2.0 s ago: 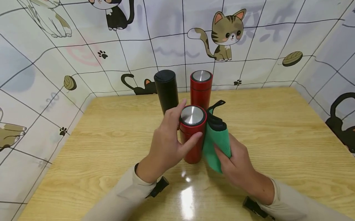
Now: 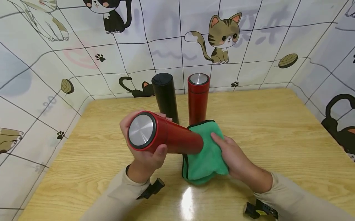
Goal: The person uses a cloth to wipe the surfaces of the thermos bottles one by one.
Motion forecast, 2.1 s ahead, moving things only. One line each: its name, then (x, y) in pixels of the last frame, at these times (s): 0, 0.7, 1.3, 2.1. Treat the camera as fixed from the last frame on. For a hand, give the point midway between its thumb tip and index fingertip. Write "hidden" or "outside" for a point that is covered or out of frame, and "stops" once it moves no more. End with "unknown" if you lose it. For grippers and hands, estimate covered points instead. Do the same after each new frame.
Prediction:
red thermos bottle with silver lid: (168, 135) (162, 125) (167, 146) (178, 141)
green cloth with black trim: (206, 153) (206, 143) (210, 144) (211, 147)
left hand: (153, 128) (169, 118) (195, 135) (194, 135)

